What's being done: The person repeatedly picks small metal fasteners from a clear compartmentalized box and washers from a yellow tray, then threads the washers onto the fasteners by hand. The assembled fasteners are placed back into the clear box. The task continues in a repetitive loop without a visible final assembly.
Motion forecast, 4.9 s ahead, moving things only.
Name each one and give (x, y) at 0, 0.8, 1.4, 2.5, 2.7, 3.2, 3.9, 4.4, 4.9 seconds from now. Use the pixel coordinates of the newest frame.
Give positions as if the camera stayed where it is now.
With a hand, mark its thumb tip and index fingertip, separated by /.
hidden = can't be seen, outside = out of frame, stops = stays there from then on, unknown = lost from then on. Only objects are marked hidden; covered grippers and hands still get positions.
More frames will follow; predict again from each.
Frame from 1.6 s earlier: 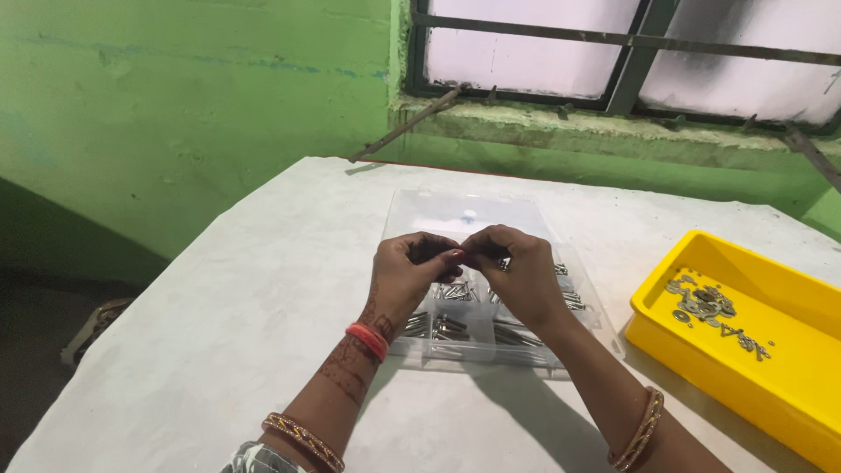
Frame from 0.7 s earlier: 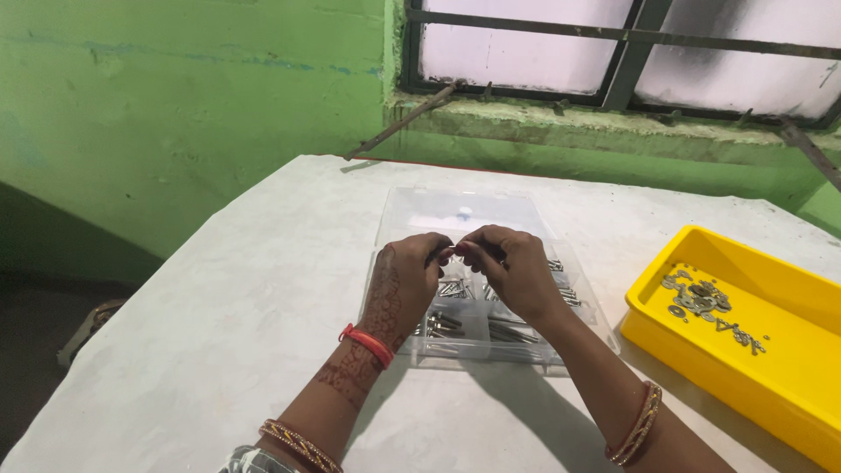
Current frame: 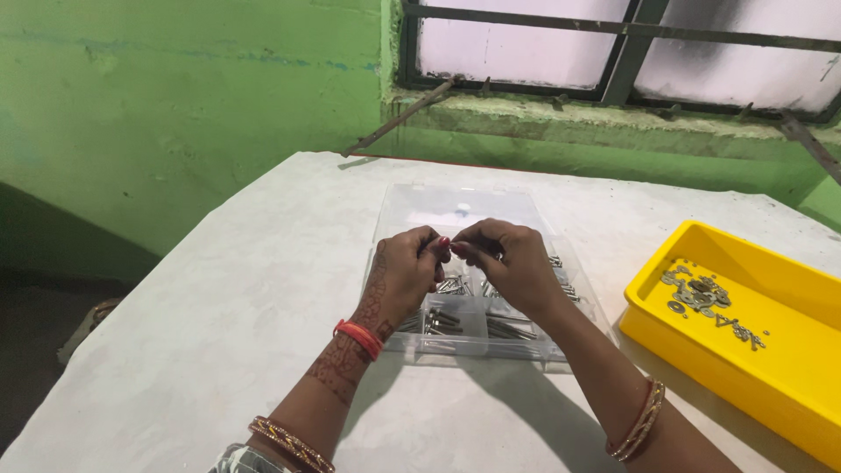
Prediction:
small silver screw: (449, 244) (446, 265) hidden hidden hidden hidden hidden hidden hidden
small silver screw: hidden hidden hidden hidden hidden hidden (674, 296) (679, 271) (468, 236)
left hand: (442, 240)/(446, 258) (440, 258)/(441, 253) (445, 258)/(441, 258) (446, 258)/(442, 259) (450, 256)/(444, 257) (454, 258)/(448, 257) (454, 259)/(451, 259) (454, 259)/(448, 259) (459, 244)/(457, 231)
right hand: (462, 249)/(457, 243) (446, 276)/(461, 264) (680, 251)/(683, 245) outside (768, 331)/(754, 317) (704, 306)/(699, 298) (678, 297)/(680, 292) (680, 273)/(684, 264) (480, 233)/(474, 224)

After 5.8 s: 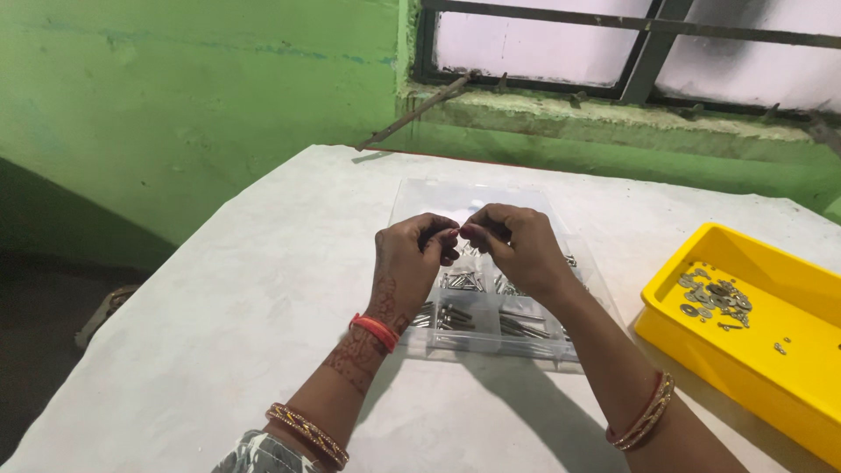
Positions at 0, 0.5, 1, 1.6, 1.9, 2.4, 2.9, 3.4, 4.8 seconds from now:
small silver screw: (460, 230) (460, 239) (451, 243) (450, 242) (453, 245) (458, 249) (456, 262) hidden hidden
left hand: (449, 232)/(456, 229) (453, 240)/(457, 232) (444, 244)/(446, 240) (435, 244)/(442, 243) (443, 250)/(443, 247) (444, 260)/(455, 252) stops
right hand: (466, 233)/(467, 232) (468, 243)/(468, 232) (459, 242)/(458, 236) (460, 244)/(456, 235) (457, 243)/(456, 241) (462, 248)/(467, 247) (458, 270)/(478, 264) (621, 254)/(619, 246) (728, 320)/(736, 311)

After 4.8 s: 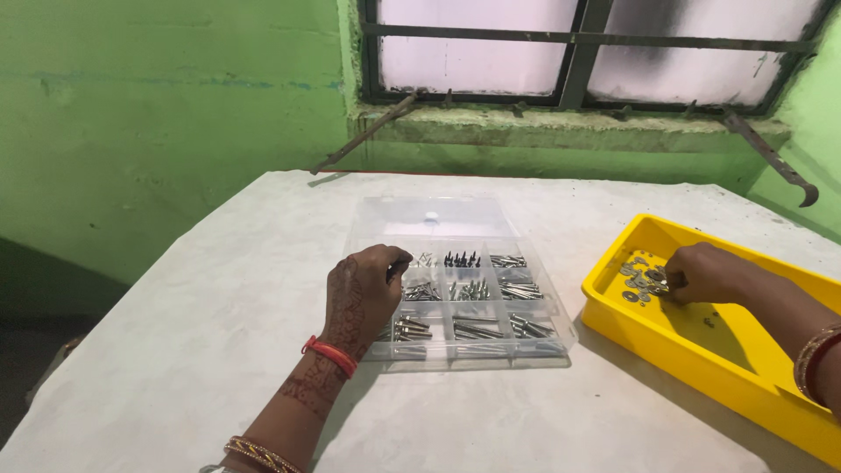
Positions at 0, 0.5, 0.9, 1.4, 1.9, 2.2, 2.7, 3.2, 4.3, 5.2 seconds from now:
pair of thin metal screws: (662, 284) (570, 204) (403, 234) (407, 235) (410, 232) (404, 249) (402, 249) (403, 241) (401, 247) (406, 252)
left hand: (398, 269)/(406, 260) (402, 261)/(401, 258) (389, 252)/(399, 243) (396, 254)/(403, 237) (387, 244)/(394, 241) (396, 255)/(398, 248) (395, 247)/(399, 244) (393, 237)/(401, 237) (395, 240)/(402, 254) (398, 250)/(402, 256)
right hand: (672, 300)/(678, 291) (573, 210)/(574, 205) (407, 240)/(407, 243) (407, 245)/(407, 250) (413, 241)/(416, 244) (411, 255)/(413, 253) (408, 254)/(411, 252) (410, 241)/(406, 239) (408, 249)/(406, 244) (412, 248)/(415, 254)

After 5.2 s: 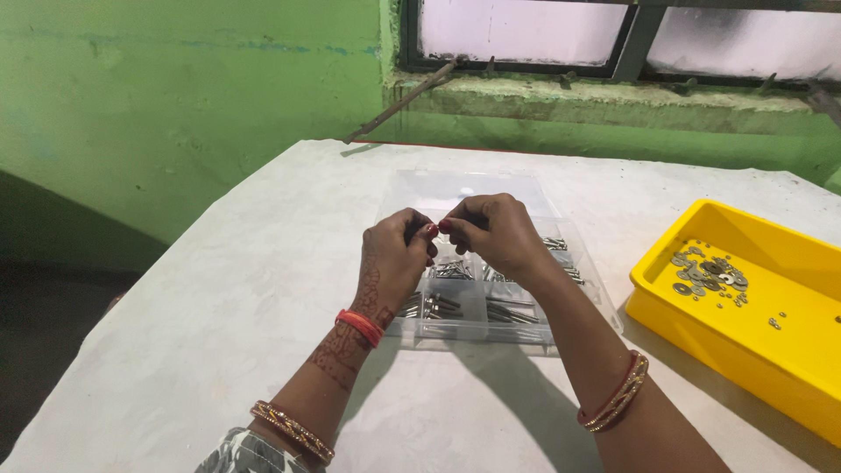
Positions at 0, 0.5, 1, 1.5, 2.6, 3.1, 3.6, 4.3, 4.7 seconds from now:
yellow plastic tray: (749, 307) (749, 307) (749, 307) (749, 307) (749, 307) (749, 307) (749, 307) (749, 307) (832, 317)
pair of thin metal screws: (438, 229) (441, 246) hidden hidden hidden hidden hidden hidden hidden
short silver screw: hidden hidden hidden (674, 269) (444, 231) (447, 230) (442, 247) hidden hidden
left hand: (429, 226)/(433, 233) (433, 242)/(436, 237) (439, 242)/(437, 244) (438, 243)/(434, 247) (438, 234)/(441, 227) (438, 236)/(436, 241) (437, 252)/(435, 244) (435, 248)/(434, 240) (436, 243)/(433, 239)
right hand: (444, 224)/(446, 231) (450, 247)/(454, 242) (508, 216)/(508, 208) (697, 266)/(680, 263) (450, 230)/(446, 223) (455, 225)/(460, 232) (449, 246)/(451, 244) (506, 228)/(505, 220) (742, 360)/(756, 334)

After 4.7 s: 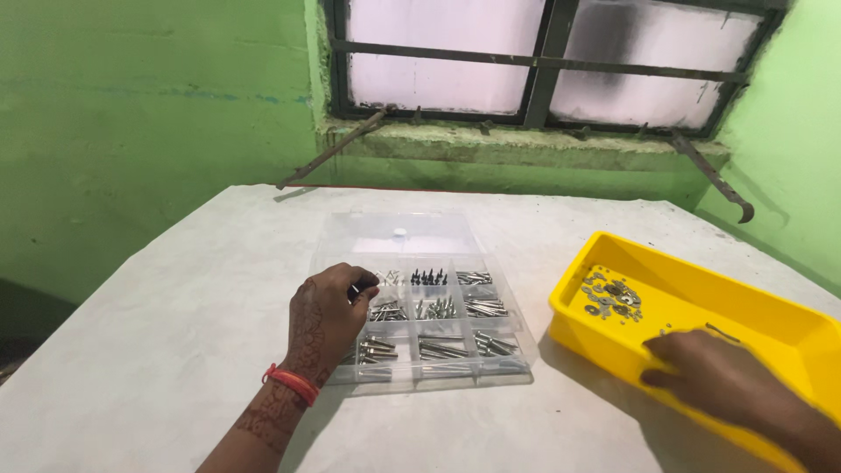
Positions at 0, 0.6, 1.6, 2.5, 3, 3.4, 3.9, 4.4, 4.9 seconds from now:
yellow plastic tray: (690, 342) (706, 366) (628, 388) stops
tiny metal nut: hidden hidden (632, 333) (619, 268) (372, 264) (358, 266) (338, 309) hidden hidden
left hand: (374, 289)/(371, 285) (375, 290)/(374, 286) (364, 279)/(358, 279) (353, 273)/(348, 276) (359, 257)/(373, 268) (352, 267)/(361, 269) (335, 303)/(335, 310) (325, 297)/(327, 310) (348, 272)/(342, 274)
right hand: (647, 375)/(657, 350) (687, 455)/(676, 421) (635, 339)/(638, 329) (618, 270)/(630, 261) (376, 270)/(375, 263) (363, 272)/(360, 263) (611, 295)/(610, 291) (680, 354)/(684, 348) (673, 356)/(670, 349)

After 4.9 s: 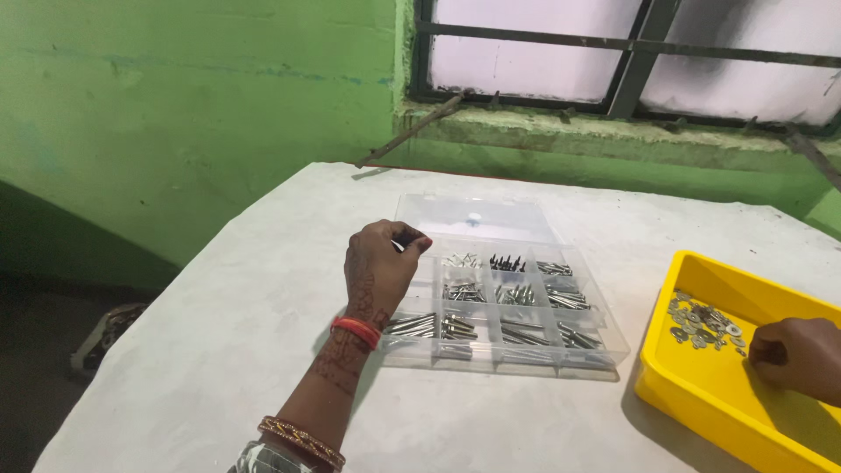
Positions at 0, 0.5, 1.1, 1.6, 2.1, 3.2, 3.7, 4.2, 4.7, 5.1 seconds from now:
tiny metal nut: (750, 359) (747, 358) (527, 218) (409, 239) (426, 244) (421, 246) (425, 246) (422, 273) hidden hidden
left hand: (428, 243)/(421, 246) (431, 240)/(424, 244) (446, 241)/(453, 243) (408, 247)/(419, 238) (419, 246)/(423, 248) (415, 254)/(425, 221) (419, 243)/(422, 249) (411, 275)/(412, 271) (421, 268)/(413, 267) (424, 258)/(415, 261)
right hand: (760, 370)/(757, 361) (759, 367)/(755, 358) (534, 225)/(530, 216) (417, 236)/(408, 228) (431, 240)/(426, 228) (426, 257)/(417, 238) (430, 250)/(431, 243) (428, 275)/(429, 263) (682, 269)/(689, 274) (735, 316)/(734, 321)

